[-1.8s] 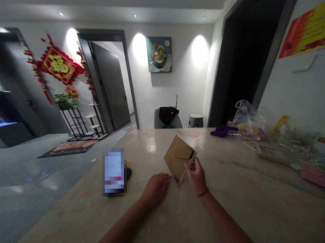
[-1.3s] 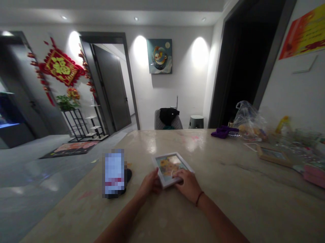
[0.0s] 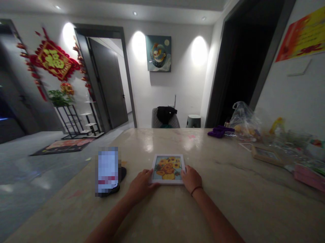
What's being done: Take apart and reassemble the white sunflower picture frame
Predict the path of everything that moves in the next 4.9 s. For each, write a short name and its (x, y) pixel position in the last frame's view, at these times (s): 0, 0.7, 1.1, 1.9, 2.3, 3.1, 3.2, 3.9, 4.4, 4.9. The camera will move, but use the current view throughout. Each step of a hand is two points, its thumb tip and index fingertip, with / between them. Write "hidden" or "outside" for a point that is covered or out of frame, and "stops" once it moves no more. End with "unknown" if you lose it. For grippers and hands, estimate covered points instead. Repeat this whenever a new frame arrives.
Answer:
white picture frame: (168, 169) (170, 164) (170, 163) (170, 162) (170, 168) stops
sunflower print: (168, 168) (170, 163) (170, 162) (170, 161) (170, 167) stops
left hand: (158, 184)/(155, 171) (154, 172)/(153, 165) (154, 173)/(154, 168) (155, 171)/(156, 171) (154, 173)/(150, 167) (144, 163)/(142, 171) (144, 164)/(143, 171) (145, 164)/(145, 166) (150, 167)/(148, 172) (148, 165)/(146, 175)
right hand: (183, 171)/(183, 170) (184, 169)/(184, 163) (185, 167)/(184, 162) (184, 166)/(182, 164) (184, 169)/(187, 168) (196, 156)/(198, 173) (196, 156)/(198, 172) (193, 159)/(192, 167) (191, 161)/(193, 173) (193, 161)/(189, 159)

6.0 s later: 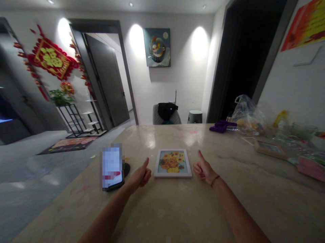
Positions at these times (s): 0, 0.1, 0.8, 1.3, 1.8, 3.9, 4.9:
white picture frame: (173, 163) (173, 163) (173, 164) (170, 155) (165, 154) (178, 169) (177, 167)
sunflower print: (173, 162) (173, 162) (173, 163) (169, 155) (165, 154) hidden hidden
left hand: (149, 159)/(145, 179) (147, 157)/(142, 178) (156, 167)/(156, 170) (157, 170)/(154, 160) (166, 174)/(170, 161) (160, 168)/(160, 163) (160, 169)/(159, 166)
right hand: (197, 152)/(197, 171) (201, 150)/(203, 169) (188, 161)/(191, 170) (183, 162)/(184, 156) (177, 160)/(174, 155) unknown

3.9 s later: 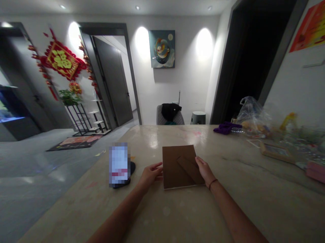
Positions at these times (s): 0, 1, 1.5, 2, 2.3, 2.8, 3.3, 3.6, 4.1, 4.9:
brown backing board with stand: (182, 167) (181, 165) (180, 164) (176, 165) (172, 165) (161, 165) (168, 163) (178, 157) (203, 149) (216, 166)
sunflower print: hidden hidden hidden (195, 163) (194, 164) (188, 165) (185, 170) stops
left hand: (165, 167)/(165, 163) (165, 167)/(163, 165) (163, 167)/(164, 165) (162, 163)/(161, 169) (158, 161)/(156, 165) (148, 160)/(149, 163) (152, 161)/(153, 164) (160, 161)/(163, 164) (169, 181)/(166, 181) (162, 170)/(160, 174)

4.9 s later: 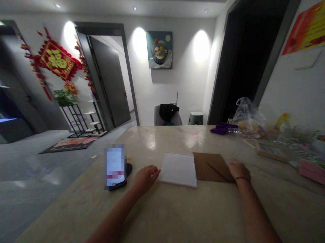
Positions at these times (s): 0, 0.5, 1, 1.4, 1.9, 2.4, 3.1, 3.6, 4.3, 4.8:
white picture frame: (178, 169) (174, 168) (167, 166) stops
brown backing board with stand: (212, 167) (213, 167) (213, 167) (199, 165) stops
sunflower print: (178, 168) (174, 167) (166, 165) (164, 165) (162, 165) (163, 163) (164, 161) (164, 154) (172, 151) (170, 156)
left hand: (159, 171)/(157, 175) (164, 181)/(158, 165) (159, 187)/(153, 165) (159, 188)/(152, 165) (156, 169)/(152, 170) (158, 174)/(155, 172) (161, 174)/(163, 169) (153, 164)/(156, 161) (154, 164)/(157, 161) (155, 167)/(160, 160)
right hand: (229, 164)/(227, 162) (188, 169)/(188, 169) (192, 166)/(197, 159) (185, 167)/(187, 162) (180, 169)/(181, 164) (173, 174)/(180, 166) (179, 169)/(174, 167) (183, 165)/(184, 154) (180, 161)/(182, 154) (182, 162)/(182, 159)

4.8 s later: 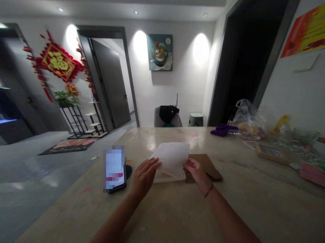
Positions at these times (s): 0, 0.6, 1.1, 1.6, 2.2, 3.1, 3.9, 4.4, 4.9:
sunflower print: (171, 159) (168, 161) (168, 159) (173, 154) (168, 158) (167, 170) (166, 172) stops
left hand: (156, 169)/(160, 163) (158, 165)/(159, 166) (160, 165)/(161, 167) (165, 168)/(168, 172) (154, 166)/(155, 166) (150, 177)/(148, 173) (165, 184)/(163, 170) (167, 189)/(163, 173) (167, 193)/(162, 177)
right hand: (183, 164)/(183, 161) (187, 162)/(186, 154) (179, 172)/(170, 163) (178, 164)/(174, 163) (184, 162)/(183, 161) (183, 170)/(181, 168) (175, 176)/(176, 168) stops

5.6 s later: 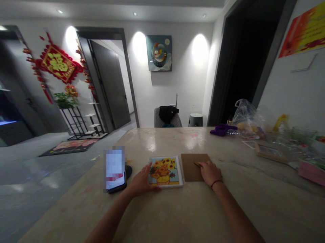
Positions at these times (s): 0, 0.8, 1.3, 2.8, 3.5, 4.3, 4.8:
white picture frame: (165, 172) (165, 174) (165, 174) (170, 171) stops
brown backing board with stand: (199, 167) (176, 164) (169, 159) (170, 169) stops
sunflower print: (164, 171) (155, 165) (155, 165) hidden hidden hidden hidden
left hand: (158, 189)/(152, 163) (161, 168)/(162, 172) (154, 164)/(157, 167) (157, 175)/(158, 175) (164, 183)/(160, 175) (163, 180)/(161, 173) (164, 180)/(157, 171)
right hand: (203, 166)/(199, 163) (182, 165)/(180, 161) (184, 162)/(184, 158) (186, 166)/(185, 166) (178, 172)/(182, 164) stops

